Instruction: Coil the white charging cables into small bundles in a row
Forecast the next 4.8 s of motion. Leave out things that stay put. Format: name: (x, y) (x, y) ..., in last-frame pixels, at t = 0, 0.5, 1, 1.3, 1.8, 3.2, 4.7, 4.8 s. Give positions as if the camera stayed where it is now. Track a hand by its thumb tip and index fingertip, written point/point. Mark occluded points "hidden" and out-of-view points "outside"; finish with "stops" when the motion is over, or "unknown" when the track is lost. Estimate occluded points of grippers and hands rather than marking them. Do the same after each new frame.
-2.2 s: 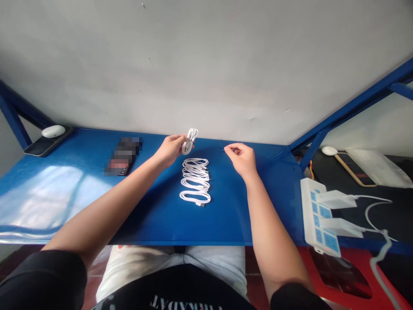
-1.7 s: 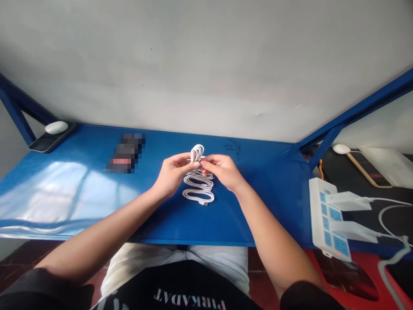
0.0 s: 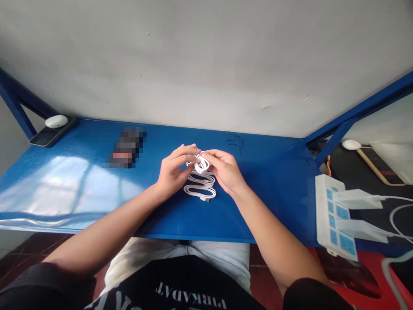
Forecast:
white charging cable: (202, 163) (200, 153) (193, 154) (194, 156) (197, 159) (192, 153) (202, 163) (201, 163)
black twist tie: (200, 155) (201, 154) (199, 157) (199, 158) (201, 159) (199, 156) (212, 155) (212, 155)
left hand: (199, 164)/(201, 164) (200, 157)/(200, 152) (201, 161)/(193, 152) (200, 162)/(194, 153) (202, 164)/(197, 157) (199, 159)/(191, 153) (203, 170)/(207, 151) (203, 170)/(206, 156)
right hand: (202, 153)/(201, 155) (206, 153)/(204, 155) (202, 157)/(200, 157) (201, 159)/(200, 158) (202, 160)/(204, 160) (203, 159)/(201, 160) (209, 156)/(209, 155) (210, 155)/(210, 155)

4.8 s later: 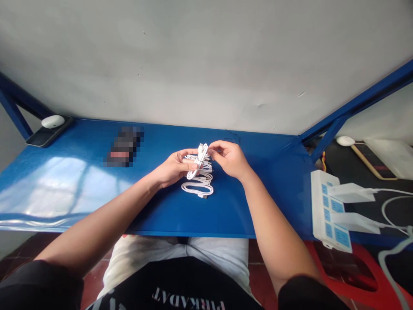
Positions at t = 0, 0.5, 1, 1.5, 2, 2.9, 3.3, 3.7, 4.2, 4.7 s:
white charging cable: (198, 160) (198, 155) (200, 146) (199, 148) (197, 147) (198, 148) (199, 147) (198, 147) (190, 139) (193, 139)
black twist tie: (208, 152) (237, 142) (242, 143) (245, 142) hidden hidden hidden hidden hidden hidden
left hand: (199, 166)/(203, 153) (198, 161)/(195, 154) (198, 145)/(201, 144) (195, 142)/(197, 139) (192, 154)/(196, 152) (192, 149)/(196, 148) (189, 144)/(192, 142) (196, 149)/(203, 145) (192, 139)/(192, 140) (185, 145)/(191, 141)
right hand: (207, 152)/(206, 153) (240, 138)/(238, 138) (245, 142)/(242, 140) (247, 141)/(244, 137) (205, 153)/(201, 152) (207, 151)/(201, 150) (212, 145)/(207, 142) (211, 147)/(207, 146) (213, 144)/(211, 144) (217, 144)/(214, 144)

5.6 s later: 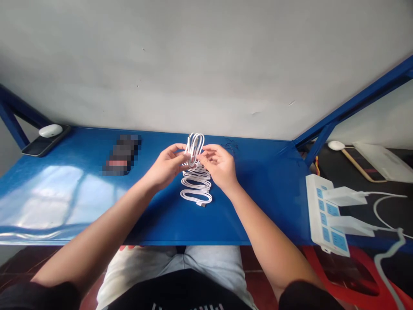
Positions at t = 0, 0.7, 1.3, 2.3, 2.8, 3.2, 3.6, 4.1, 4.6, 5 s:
white charging cable: (194, 149) (194, 155) (197, 158) (195, 156) (212, 181) (207, 182) (206, 179) (199, 191) stops
left hand: (192, 155)/(189, 150) (194, 163)/(190, 152) (194, 163)/(188, 154) (179, 150)/(177, 148) (136, 160)/(129, 157) unknown
right hand: (197, 157)/(200, 150) (193, 164)/(194, 160) (199, 165)/(207, 144) (214, 149)/(216, 148) (288, 163)/(293, 163) (323, 177)/(331, 178) (273, 185)/(273, 184) (214, 186)/(215, 186) (206, 189)/(207, 179) (212, 190)/(212, 186)

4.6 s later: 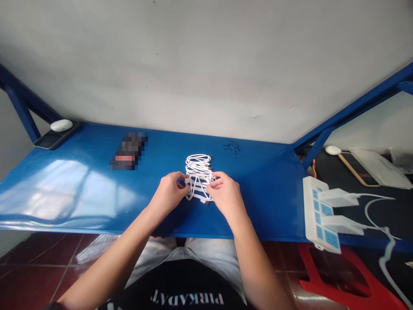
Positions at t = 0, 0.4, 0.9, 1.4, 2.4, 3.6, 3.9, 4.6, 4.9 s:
white charging cable: (199, 187) (200, 187) (211, 188) (194, 202) (197, 170) (197, 159) stops
left hand: (189, 186)/(188, 182) (184, 185)/(182, 184) (187, 191)/(179, 191) (183, 199)/(180, 195) (195, 169)/(193, 162) (196, 158)/(197, 150) (194, 158)/(198, 153) (190, 158)/(195, 155) (191, 159)/(192, 160)
right hand: (208, 186)/(209, 176) (214, 186)/(214, 183) (244, 192)/(249, 186) (203, 201)/(203, 198) (196, 174)/(192, 169) (196, 162)/(194, 160) (193, 165)/(192, 162) (194, 165)/(189, 165) (195, 166)/(188, 165)

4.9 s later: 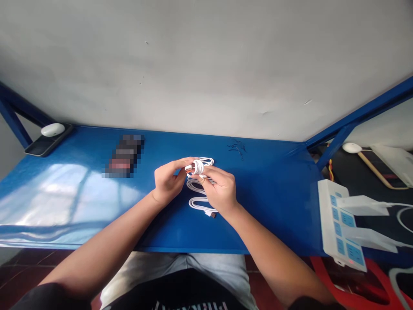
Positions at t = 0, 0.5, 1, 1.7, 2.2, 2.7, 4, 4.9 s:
left hand: (192, 167)/(193, 167) (191, 165)/(196, 161) (198, 164)/(201, 158) (201, 166)/(201, 156) (199, 161)/(201, 159) (197, 156)/(206, 160) (194, 155)/(202, 163) (198, 160)/(198, 164)
right hand: (196, 175)/(189, 174) (194, 174)/(191, 174) (196, 168)/(198, 168) (198, 163)/(200, 164) (198, 164)/(201, 166) (235, 150)/(237, 155) (200, 167)/(204, 168) (198, 169)/(209, 158)

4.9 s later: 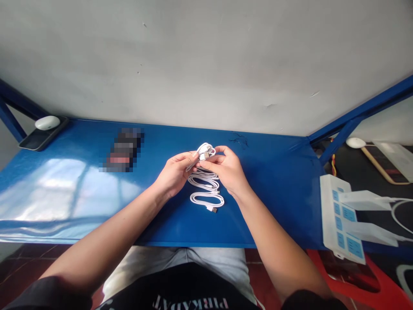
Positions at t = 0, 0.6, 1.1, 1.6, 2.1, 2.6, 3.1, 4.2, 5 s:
white charging cable: (202, 156) (205, 169) (201, 163) (207, 159) (204, 158) (203, 158) (208, 162) (199, 156) (200, 155)
black twist tie: hidden hidden (197, 167) (206, 160) (205, 161) (206, 163) (210, 167) (203, 158) (204, 158)
left hand: (199, 154)/(200, 158) (204, 163)/(202, 169) (200, 157)/(199, 160) (207, 177)/(215, 160) (206, 161)/(207, 162) (208, 164)/(207, 162) (212, 171)/(214, 168) (204, 162)/(204, 159) (205, 163)/(204, 159)
right hand: (199, 163)/(211, 152) (199, 180)/(193, 162) (198, 171)/(196, 167) (208, 164)/(205, 168) (210, 165)/(205, 173) (211, 164)/(208, 171) (211, 170)/(211, 174) (206, 160)/(204, 159) (205, 162)/(204, 161)

